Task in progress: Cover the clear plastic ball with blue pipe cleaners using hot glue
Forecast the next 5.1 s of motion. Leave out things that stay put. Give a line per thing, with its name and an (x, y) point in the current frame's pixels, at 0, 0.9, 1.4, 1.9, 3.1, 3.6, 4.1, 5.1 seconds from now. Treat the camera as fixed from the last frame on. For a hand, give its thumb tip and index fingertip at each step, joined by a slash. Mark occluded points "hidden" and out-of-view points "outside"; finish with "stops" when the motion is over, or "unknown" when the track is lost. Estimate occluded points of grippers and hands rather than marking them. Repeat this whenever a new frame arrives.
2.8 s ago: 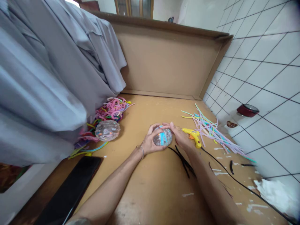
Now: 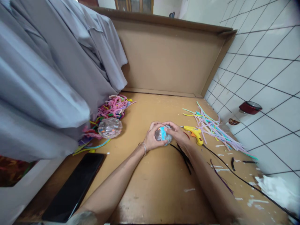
crumpled white tissue: (277, 192) (277, 192) (277, 192) (271, 192) (205, 204) outside (240, 219) (276, 198)
right hand: (163, 129)/(162, 126) (161, 130)/(165, 121) (269, 219)/(262, 208) (279, 201)/(284, 201) (217, 199)/(209, 199) outside unknown

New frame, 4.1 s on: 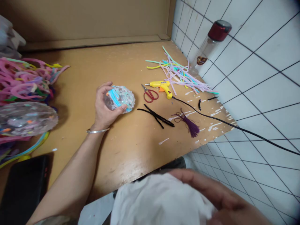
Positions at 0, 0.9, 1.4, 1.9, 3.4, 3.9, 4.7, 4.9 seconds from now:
crumpled white tissue: (204, 147) (229, 119) stops
left hand: (129, 107)/(113, 89) (128, 106)/(114, 89) (128, 106)/(115, 90) (130, 111)/(121, 93) (130, 109)/(122, 90) (129, 105)/(118, 88) stops

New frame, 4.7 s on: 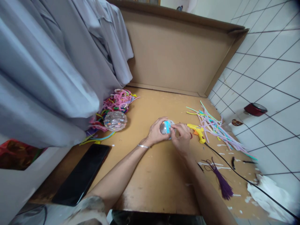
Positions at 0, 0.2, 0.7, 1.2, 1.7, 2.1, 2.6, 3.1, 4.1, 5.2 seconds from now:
left hand: (169, 134)/(168, 121) (170, 134)/(168, 121) (171, 135)/(169, 122) (171, 136)/(169, 123) (170, 136)/(168, 123) (169, 139)/(170, 125) (170, 142)/(170, 127) (170, 138)/(170, 124) (170, 135)/(169, 122) (170, 135)/(169, 120)

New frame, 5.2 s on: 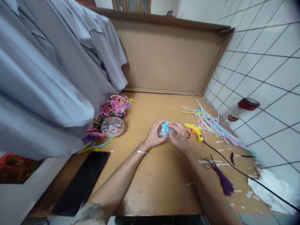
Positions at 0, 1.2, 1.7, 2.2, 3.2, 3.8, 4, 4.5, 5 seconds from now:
right hand: (168, 130)/(165, 127) (168, 130)/(164, 128) (167, 131)/(162, 129) (167, 131)/(161, 128) (167, 132)/(162, 130) (168, 132)/(160, 126) (167, 132)/(159, 126) (182, 125)/(180, 123) (190, 130)/(197, 131)

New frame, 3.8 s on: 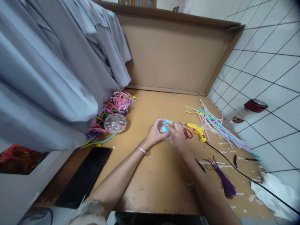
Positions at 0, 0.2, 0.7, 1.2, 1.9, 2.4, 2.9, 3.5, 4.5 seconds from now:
yellow hot glue gun: (198, 129) (198, 129) (198, 129) (197, 128) (190, 118) (186, 119) stops
right hand: (170, 131)/(163, 124) (170, 131)/(162, 125) (185, 125)/(183, 122) (193, 130)/(200, 131) (188, 124)/(194, 120) (185, 124)/(191, 120) stops

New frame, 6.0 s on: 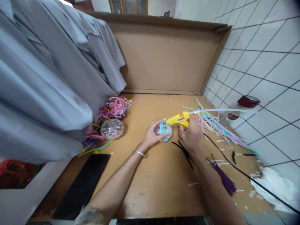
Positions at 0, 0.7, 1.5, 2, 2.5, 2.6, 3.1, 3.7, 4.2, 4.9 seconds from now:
yellow hot glue gun: (180, 119) (180, 119) (181, 118) (182, 119) (191, 123) (191, 123) (188, 126) (191, 127) (192, 129) (192, 129)
right hand: (182, 125)/(184, 121) (182, 125)/(184, 121) (182, 125)/(185, 122) (182, 125)/(186, 122) (189, 126)/(195, 124) (189, 126)/(195, 126) (183, 129)/(188, 128) (183, 128)/(184, 128) (171, 126)/(166, 124) (169, 128)/(167, 128)

